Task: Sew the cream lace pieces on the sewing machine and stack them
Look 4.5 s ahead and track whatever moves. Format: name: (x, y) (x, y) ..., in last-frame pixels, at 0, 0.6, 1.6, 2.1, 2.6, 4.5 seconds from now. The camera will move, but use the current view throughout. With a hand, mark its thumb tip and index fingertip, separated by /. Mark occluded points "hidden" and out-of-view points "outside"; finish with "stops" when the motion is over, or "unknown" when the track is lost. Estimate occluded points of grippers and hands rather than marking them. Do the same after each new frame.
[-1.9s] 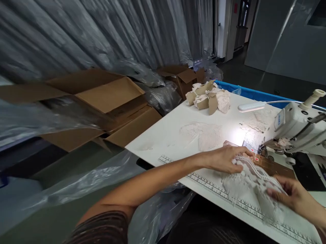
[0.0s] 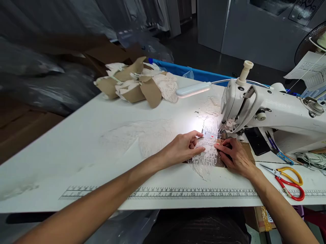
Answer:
left hand: (205, 148)/(204, 139) (204, 146)/(203, 137) (203, 148)/(202, 137) (204, 147)/(202, 137) (203, 147)/(201, 136) (210, 155)/(213, 149)
right hand: (221, 152)/(214, 146) (223, 149)/(216, 141) (223, 155)/(212, 148) (223, 154)/(213, 144) (221, 162)/(209, 155) (220, 163)/(211, 154)

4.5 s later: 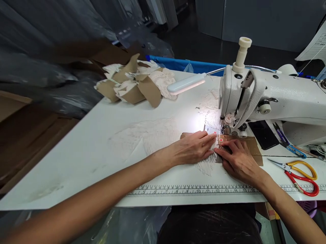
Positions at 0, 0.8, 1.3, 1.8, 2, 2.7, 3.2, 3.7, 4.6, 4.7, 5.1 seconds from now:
cream lace piece: (209, 155) (213, 147) (212, 147) (212, 146) (213, 146) (215, 147) (216, 144) (213, 139) (216, 137) stops
left hand: (213, 151)/(217, 145) (216, 142)/(219, 137) (216, 143)/(220, 136) (216, 143)/(220, 136) (217, 143)/(220, 136) (216, 144)/(219, 138) (218, 139)/(219, 133) (212, 130)/(213, 124) (217, 146)/(213, 148) (217, 143)/(213, 146) (217, 146)/(212, 148)
right hand: (224, 159)/(215, 151) (227, 151)/(218, 142) (226, 151)/(218, 142) (226, 149)/(218, 142) (225, 149)/(218, 142) (225, 147)/(219, 138) (226, 145)/(220, 134) (231, 146)/(225, 135) (228, 151)/(219, 144) stops

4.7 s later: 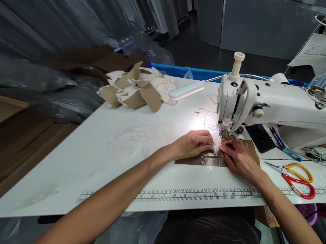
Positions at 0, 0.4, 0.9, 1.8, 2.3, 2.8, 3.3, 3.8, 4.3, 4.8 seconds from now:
left hand: (215, 146)/(211, 149) (215, 150)/(211, 152) (213, 146)/(217, 142) (214, 145)/(215, 147) (215, 151)/(212, 156) (216, 153)/(215, 155) (217, 153)/(216, 156) (212, 161)/(215, 158) (212, 159)/(215, 153) (212, 157)/(217, 148)
right hand: (226, 154)/(217, 147) (225, 154)/(217, 148) (225, 155)/(216, 148) (229, 152)/(220, 150) (226, 149)/(219, 143) (224, 149)/(218, 142) (225, 149)/(218, 142) (225, 151)/(219, 145) (224, 148)/(219, 139) (224, 150)/(218, 141)

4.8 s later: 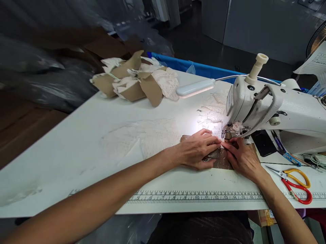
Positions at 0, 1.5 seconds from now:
left hand: (215, 159)/(220, 150) (215, 154)/(217, 142)
right hand: (226, 152)/(220, 142) (238, 136)/(235, 145)

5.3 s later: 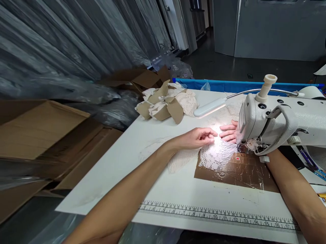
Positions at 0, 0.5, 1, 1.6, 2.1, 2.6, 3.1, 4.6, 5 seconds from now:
cream lace piece: (216, 153) (217, 153) (219, 144) (220, 143) (220, 145) (222, 143) (218, 148) stops
cream lace piece: (227, 127) (227, 127) (227, 127) (227, 127) (227, 127) (227, 127) (227, 127) (206, 124) (205, 124)
left hand: (214, 141)/(217, 141) (213, 146)/(217, 137) (212, 134)/(208, 141) (211, 137)/(205, 144) (212, 138)/(205, 144) (215, 137)/(212, 141) (219, 140)/(213, 147) (188, 111)/(191, 103) (186, 114)/(189, 106)

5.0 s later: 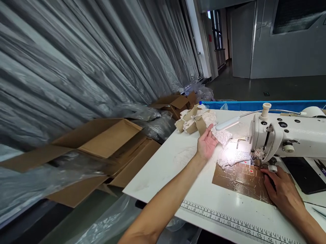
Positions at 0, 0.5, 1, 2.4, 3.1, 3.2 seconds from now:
cream lace piece: (222, 136) (221, 136) (228, 140) (237, 137) stops
red and yellow scissors: (320, 213) (320, 213) (320, 213) (320, 213) (289, 212) (275, 201)
left hand: (208, 129)/(211, 123) (210, 132)/(209, 124) (219, 140)/(221, 134) (216, 161)/(218, 158) (220, 157)/(219, 160) (224, 160)/(221, 163)

